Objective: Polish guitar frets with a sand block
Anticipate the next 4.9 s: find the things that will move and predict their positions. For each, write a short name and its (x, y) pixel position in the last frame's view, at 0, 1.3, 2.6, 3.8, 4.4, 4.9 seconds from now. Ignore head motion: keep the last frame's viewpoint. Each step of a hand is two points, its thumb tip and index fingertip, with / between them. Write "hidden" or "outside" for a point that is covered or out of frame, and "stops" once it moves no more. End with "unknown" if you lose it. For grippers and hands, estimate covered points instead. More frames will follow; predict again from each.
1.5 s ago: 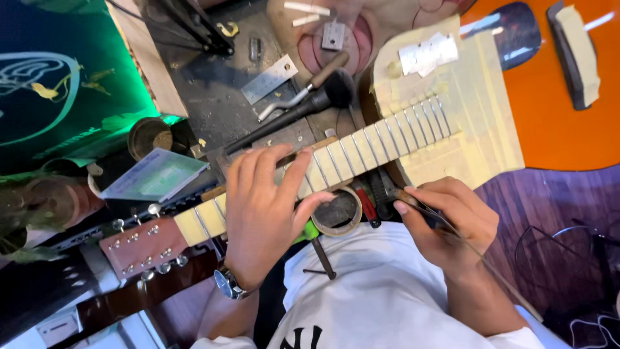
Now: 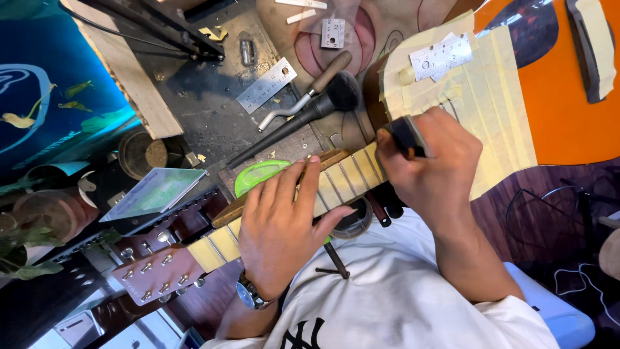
small sanding block wrapped in a sandpaper strip: (407, 137) (431, 189) (414, 140) (424, 173) (428, 189) (415, 161)
right hand: (388, 127)/(401, 148) (406, 170)/(411, 179) (390, 135)/(403, 151) (401, 157)/(404, 165) (410, 171)/(411, 177) (398, 151)/(408, 166)

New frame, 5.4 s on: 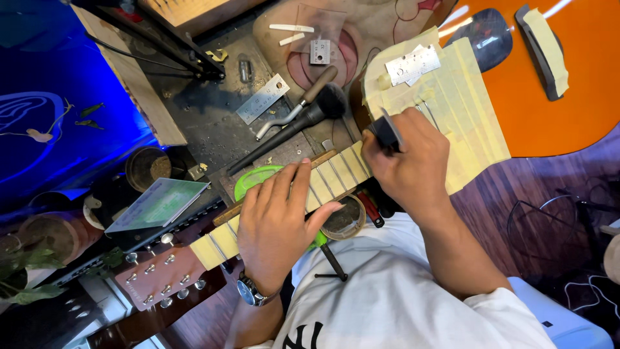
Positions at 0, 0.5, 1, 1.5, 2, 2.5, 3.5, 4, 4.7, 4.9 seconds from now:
small sanding block wrapped in a sandpaper strip: (386, 132) (405, 189) (364, 163) (383, 138) (380, 134) (450, 180) (449, 187) (452, 176) (428, 234) (406, 270)
left hand: (344, 204)/(306, 164) (347, 214)/(309, 171) (336, 207)/(302, 163) (343, 205)/(304, 164) (345, 207)/(306, 165) (345, 208)/(305, 167) (338, 213)/(304, 172) (340, 212)/(306, 164) (337, 210)/(307, 163) (370, 265)/(358, 219)
right hand: (372, 130)/(390, 146) (389, 166)/(393, 166) (381, 169)/(391, 162) (377, 138)/(386, 148) (375, 140)/(393, 152) (419, 169)/(427, 177) (424, 169)/(422, 189) (428, 160)/(430, 165) (401, 218)/(411, 215) (377, 265)/(386, 250)

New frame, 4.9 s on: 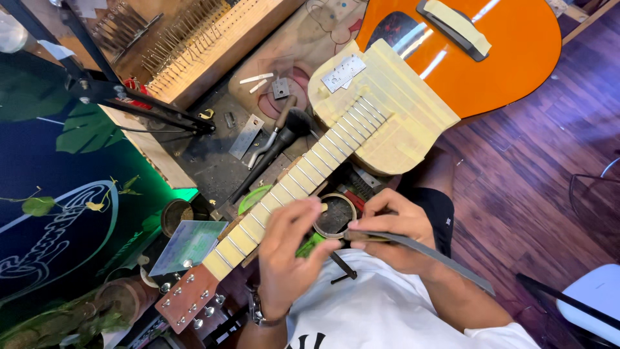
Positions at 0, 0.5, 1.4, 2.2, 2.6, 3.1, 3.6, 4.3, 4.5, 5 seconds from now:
small sanding block wrapped in a sandpaper strip: (376, 237) (366, 265) (321, 267) (365, 222) (381, 234) (386, 230) (392, 252) (371, 275) (367, 269) (379, 270)
left hand: (340, 238)/(317, 200) (343, 270)/(339, 250) (302, 273)/(299, 261) (345, 226)/(342, 219) (359, 236)/(358, 229) (374, 238)/(367, 224) (375, 249)/(370, 242) (353, 265)/(352, 256) (344, 251)/(344, 251) (353, 254)/(356, 252)
right hand: (352, 239)/(352, 222) (368, 300)/(350, 251) (425, 183)/(427, 180) (429, 281)/(419, 268) (423, 259)/(403, 229) (418, 262)/(404, 232) (399, 268)/(402, 230) (357, 266)/(357, 248) (351, 256)/(350, 244) (354, 258)/(355, 246)

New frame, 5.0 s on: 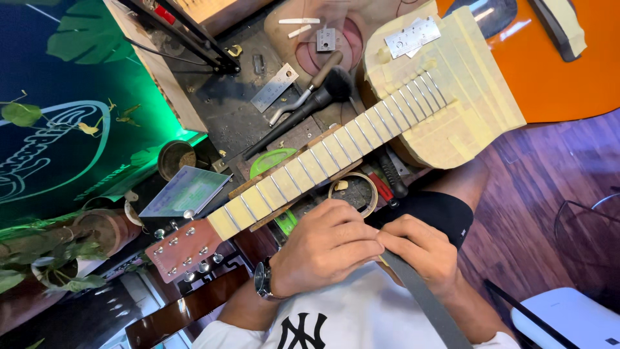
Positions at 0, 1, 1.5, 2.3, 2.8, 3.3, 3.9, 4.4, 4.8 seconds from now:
small sanding block wrapped in a sandpaper strip: (400, 269) (412, 169) (407, 161) (378, 115) (372, 125) (393, 147) (398, 155) (399, 156) (362, 124)
left hand: (378, 247)/(379, 244) (334, 178)/(303, 143) stops
right hand: (372, 249)/(375, 236) (390, 153)/(397, 149) (384, 150)/(394, 144) (360, 108)/(370, 117) (359, 111)/(369, 106) (372, 130)/(379, 126) (377, 139)/(385, 133) (380, 144)/(385, 136) (377, 124)/(365, 104)

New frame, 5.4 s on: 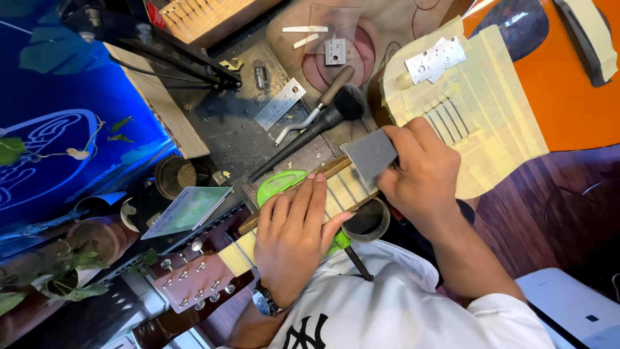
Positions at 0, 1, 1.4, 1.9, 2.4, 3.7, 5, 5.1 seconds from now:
small sanding block wrapped in a sandpaper strip: (374, 155) (420, 195) (381, 157) (405, 184) (419, 193) (431, 241) (428, 264) (428, 264)
left hand: (353, 213)/(321, 178) (353, 212)/(321, 179) (353, 214)/(320, 179) (352, 212)/(320, 177) (353, 212)/(322, 176) (403, 261)/(401, 229) (413, 266)/(408, 245) (414, 268)/(408, 247)
right hand: (385, 152)/(385, 138) (399, 177)/(409, 171) (382, 153)/(383, 139) (388, 157)/(397, 151) (398, 177)/(409, 170) (411, 250)/(404, 224) (430, 269)/(420, 258) (430, 270)/(420, 261)

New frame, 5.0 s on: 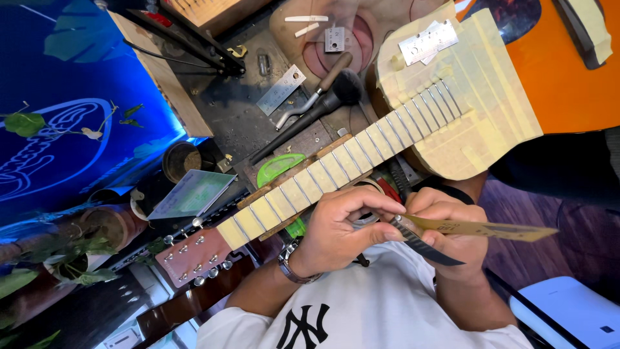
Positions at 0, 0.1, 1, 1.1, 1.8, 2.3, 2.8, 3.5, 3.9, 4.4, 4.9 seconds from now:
small sanding block wrapped in a sandpaper strip: (417, 231) (417, 231) (408, 223) (407, 238) (394, 236) (413, 177) (404, 171) (401, 172) (385, 141) (375, 133) (400, 169)
left hand: (401, 231)/(397, 212) (401, 233)/(397, 214) (387, 237)/(389, 207) (391, 226)/(394, 216) (370, 220)/(369, 222) (343, 189)/(314, 152) (348, 186)/(315, 147) (347, 185)/(315, 149) (347, 187)/(316, 151) (347, 187)/(315, 149) (349, 193)/(317, 149)
right hand: (418, 236)/(410, 227) (418, 237)/(409, 230) (393, 223)/(399, 209) (396, 222)/(396, 209) (385, 224)/(370, 202) (392, 163)/(395, 166) (388, 155)/(391, 171) (384, 160)/(388, 159) (375, 134)/(378, 141) (372, 128)/(376, 134) (384, 156)/(388, 155)

